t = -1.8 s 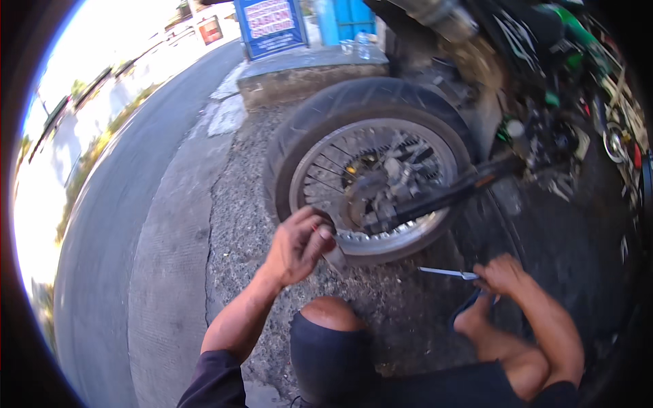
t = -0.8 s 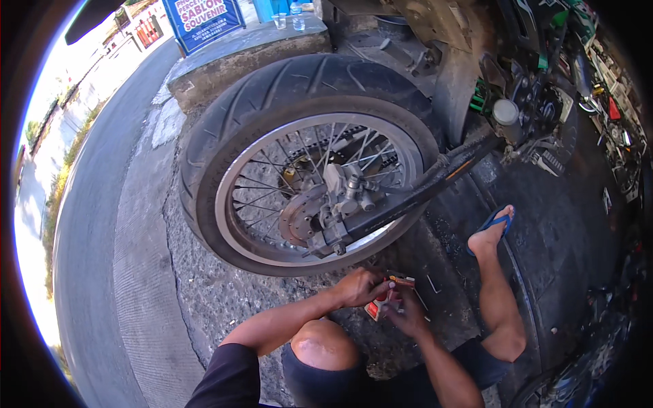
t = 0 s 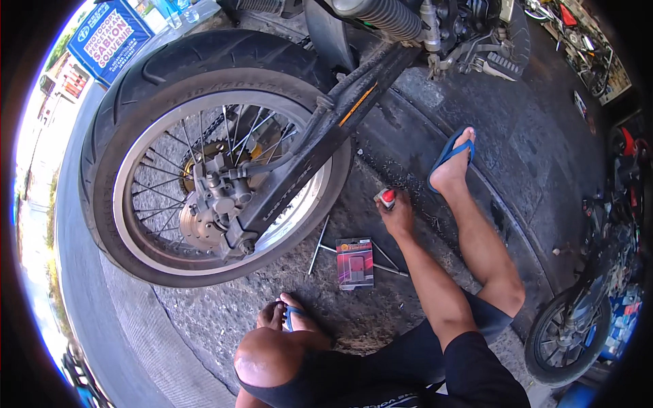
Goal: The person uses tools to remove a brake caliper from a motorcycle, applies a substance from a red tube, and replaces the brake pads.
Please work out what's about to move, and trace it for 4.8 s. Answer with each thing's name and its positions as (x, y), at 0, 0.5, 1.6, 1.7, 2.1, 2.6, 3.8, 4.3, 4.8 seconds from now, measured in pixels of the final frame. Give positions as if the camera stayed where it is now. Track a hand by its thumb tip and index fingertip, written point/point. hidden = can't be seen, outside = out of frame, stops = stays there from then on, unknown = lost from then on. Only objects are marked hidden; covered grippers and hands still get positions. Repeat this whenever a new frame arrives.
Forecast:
small bottle with red cap: (388, 199) (415, 132) (402, 139) stops
long silver hex key: (386, 255) (386, 255) hidden hidden (237, 238) (159, 195) (103, 252) (170, 181) (209, 164)
left hand: (280, 304)/(281, 302) (270, 304)/(270, 303) (306, 281)/(302, 276) (298, 286)/(296, 282) (247, 260)/(230, 254) (242, 211)/(190, 187) (225, 210)/(201, 178) (249, 227)/(192, 203) (272, 204)/(201, 170)
right hand: (379, 203)/(391, 190) (401, 142)/(414, 138) (384, 240)/(387, 237) (385, 236)/(388, 232) (306, 216)/(284, 209) (234, 189)/(226, 186) (152, 248)/(143, 227) (227, 114)/(239, 125) (265, 106)/(266, 115)

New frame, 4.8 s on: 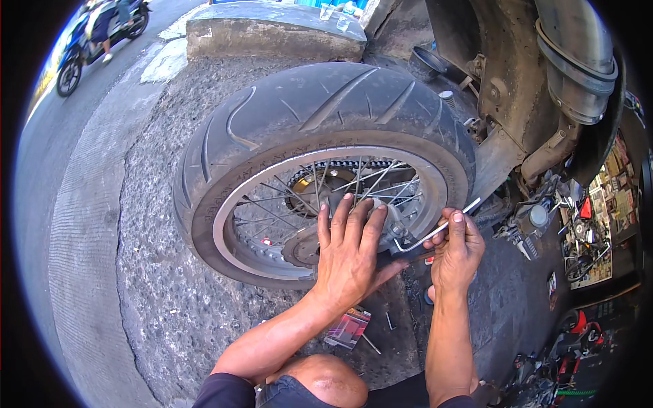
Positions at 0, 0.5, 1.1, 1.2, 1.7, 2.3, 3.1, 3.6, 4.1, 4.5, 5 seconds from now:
long silver hex key: (439, 230) (435, 234) (428, 235) (432, 236) (356, 213) (392, 301) (407, 280) (416, 275) (422, 278) (418, 282) (407, 282)
left hand: (399, 265)/(381, 207) (400, 257)/(378, 196) (396, 251)/(373, 190) (396, 252)/(375, 192) (364, 257)/(359, 208) (395, 252)/(408, 261) (404, 242)/(412, 260) (416, 252)/(431, 272) (422, 257)/(432, 277) (417, 259)/(432, 278) (404, 261)/(419, 278)
right hand: (459, 213)/(444, 212) (458, 219)/(445, 217) (445, 226)/(443, 223) (445, 227)/(443, 224) (371, 229)/(377, 224) (400, 269)/(388, 282) (413, 313)/(410, 300) (440, 307)/(431, 294) (426, 318)/(426, 299) (422, 319)/(411, 307) (409, 312)/(410, 296)

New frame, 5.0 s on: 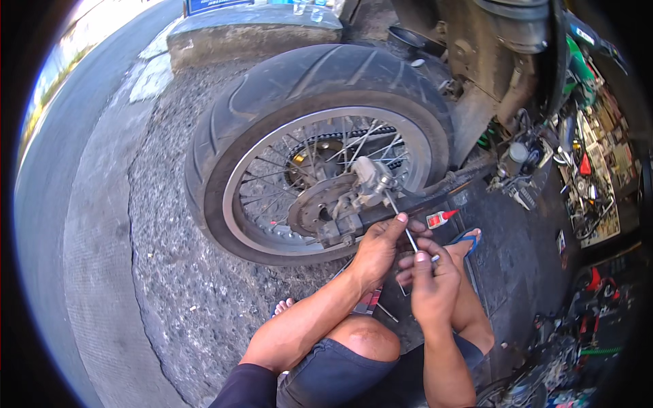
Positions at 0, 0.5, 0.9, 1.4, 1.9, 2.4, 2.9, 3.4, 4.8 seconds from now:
left hand: (402, 213)/(420, 229) (395, 206)/(406, 223) (396, 212)/(405, 229) (396, 210)/(405, 227) (399, 216)/(410, 231) (399, 217)/(409, 232) (400, 218)/(409, 233) (403, 217)/(412, 231) (388, 212)/(400, 230)
right hand: (415, 260)/(413, 246) (414, 260)/(409, 257) (400, 262)/(413, 236) (425, 257)/(418, 253) (445, 251)/(411, 253) (416, 263)/(406, 268) (410, 262)/(402, 261) (433, 248)/(407, 257) (415, 248)/(411, 267)

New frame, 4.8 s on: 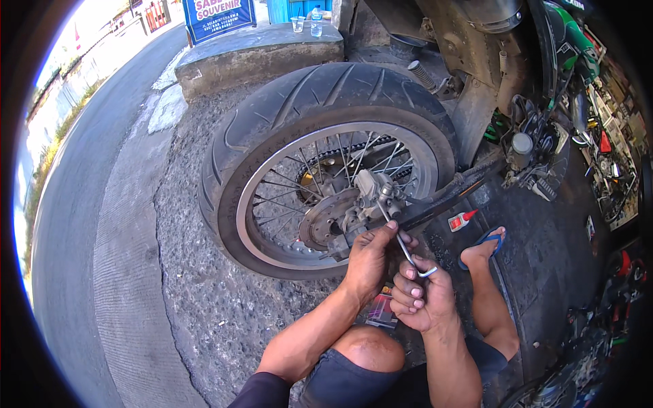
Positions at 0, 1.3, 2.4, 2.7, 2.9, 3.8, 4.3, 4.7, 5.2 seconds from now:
right hand: (419, 256)/(415, 275) (436, 254)/(404, 266) (395, 268)/(394, 266) (419, 262)/(408, 281) (436, 254)/(411, 264) (434, 248)/(405, 269) (436, 256)/(427, 262) (427, 257)/(412, 284) (414, 271)/(409, 281)

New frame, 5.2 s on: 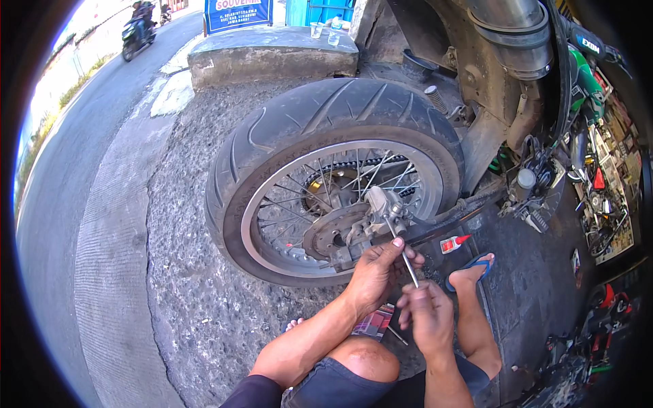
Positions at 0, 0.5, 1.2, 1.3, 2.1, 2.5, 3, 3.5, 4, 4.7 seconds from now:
long silver hex key: (406, 259) (404, 261) (405, 260) (406, 259) (410, 261) (407, 260) (403, 253) (408, 256) (409, 320) hidden
short hex key: (414, 311) (414, 311) (414, 311) (414, 311) (414, 311) (414, 311) (414, 311) (414, 311) (414, 311) (404, 290)
left hand: (397, 238)/(409, 253) (395, 239)/(408, 253) (394, 237)/(408, 252) (394, 236)/(408, 251) (397, 236)/(409, 251) (397, 235)/(410, 251) (397, 231)/(411, 246) (399, 229)/(411, 245) (367, 320)/(359, 326) (319, 315)/(316, 325)
right hand: (415, 288)/(409, 297) (431, 278)/(415, 295) (417, 285)/(424, 298) (427, 286)/(424, 302) (431, 273)/(393, 299) (418, 271)/(409, 294) (413, 281)/(417, 285) (417, 286)/(419, 289) (404, 337)/(404, 339) (405, 299)/(401, 301)

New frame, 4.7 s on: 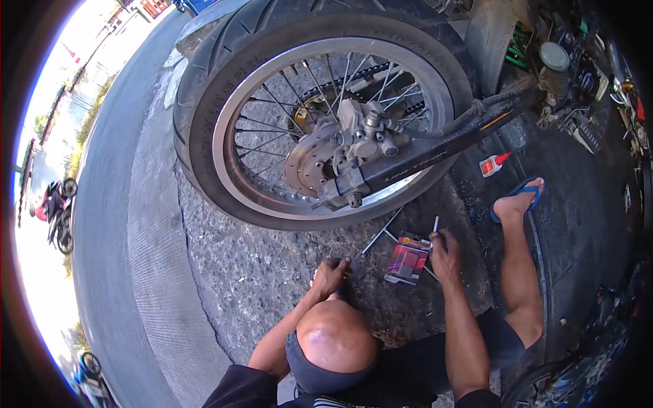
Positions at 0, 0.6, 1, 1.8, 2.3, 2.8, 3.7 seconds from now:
T-handle socket wrench: (393, 238) (393, 238) (393, 238) (393, 238) (428, 253) (383, 275) (278, 183)
short hex key: (437, 224) (411, 147) stops
left hand: (349, 258)/(349, 269) (342, 259)/(344, 270) (346, 253)/(349, 265) (337, 254)/(340, 266) (341, 251)/(342, 261) (345, 250)/(343, 232) (160, 179)/(180, 206)
right hand: (439, 235)/(436, 238) (418, 152)/(410, 162) (422, 145)/(412, 158) (437, 257)/(440, 257) (438, 272)/(441, 276) (431, 305)/(445, 307) (418, 163)/(405, 176)

